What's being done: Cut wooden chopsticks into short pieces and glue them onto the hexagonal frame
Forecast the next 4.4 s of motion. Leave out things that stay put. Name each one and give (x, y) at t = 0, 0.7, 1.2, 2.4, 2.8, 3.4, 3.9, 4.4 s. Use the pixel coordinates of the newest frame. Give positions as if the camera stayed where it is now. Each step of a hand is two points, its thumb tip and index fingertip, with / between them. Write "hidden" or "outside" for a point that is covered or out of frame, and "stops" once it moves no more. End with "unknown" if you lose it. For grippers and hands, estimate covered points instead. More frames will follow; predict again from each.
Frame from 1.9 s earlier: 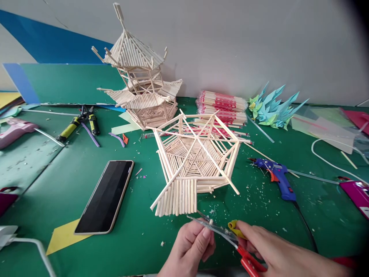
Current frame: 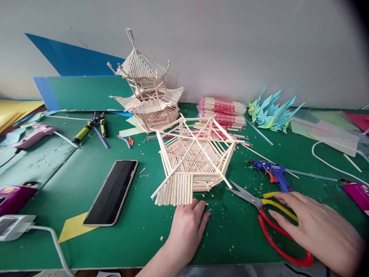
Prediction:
tiny wooden chopstick piece: hidden hidden hidden hidden (208, 220) (205, 224) (202, 229) (195, 235)
left hand: (205, 209)/(207, 210) (199, 214)/(204, 206) (200, 215)/(205, 207) (208, 216)/(210, 221) (208, 220)/(208, 228) (207, 227)/(205, 231) (202, 233)/(200, 233) (196, 234)/(194, 240)
right hand: (268, 213)/(270, 199) (207, 194)/(204, 198) (206, 195)/(204, 199) (220, 224)/(218, 224) (216, 226)/(209, 218) (212, 230)/(208, 231) (207, 236)/(202, 232) (280, 180)/(287, 177)

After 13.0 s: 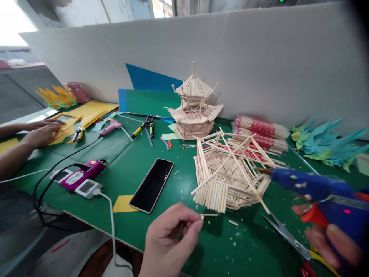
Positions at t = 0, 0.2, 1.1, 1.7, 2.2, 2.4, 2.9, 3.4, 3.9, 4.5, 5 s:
tiny wooden chopstick piece: (202, 218) (198, 217) (188, 201) (192, 198) (192, 197) (192, 196) (192, 198) (194, 196) stops
left hand: (200, 221)/(201, 226) (196, 222)/(197, 226) (192, 202)/(190, 209) (194, 199)/(192, 206) (195, 198)/(192, 204) (195, 197)/(193, 203) (192, 201)/(191, 204) (196, 195)/(194, 204) stops

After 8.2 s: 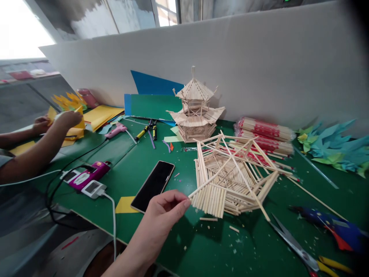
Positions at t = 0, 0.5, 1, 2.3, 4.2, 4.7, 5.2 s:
scissors with red and yellow handles: (311, 262) (311, 262) (311, 262) (311, 262) hidden hidden (228, 269)
short wooden chopstick piece: (234, 229) (234, 229) (234, 229) (235, 227) (193, 228) (197, 230) (194, 242)
left hand: (192, 199)/(191, 210) (190, 199)/(190, 208) (192, 198)/(190, 209) (220, 238)/(220, 249) (196, 229)/(192, 240) (199, 233)/(196, 245) (193, 248)/(194, 254)

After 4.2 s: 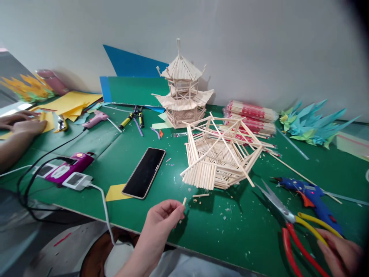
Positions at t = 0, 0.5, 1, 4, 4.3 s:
scissors with red and yellow handles: hidden hidden (218, 232) (213, 241) (214, 240)
short wooden chopstick piece: (184, 202) (188, 203) (187, 213) (194, 221) (194, 217)
left hand: (188, 204)/(185, 214) (191, 206)/(188, 217) (185, 219)/(187, 225) (194, 226)/(197, 244) (193, 227)/(197, 240)

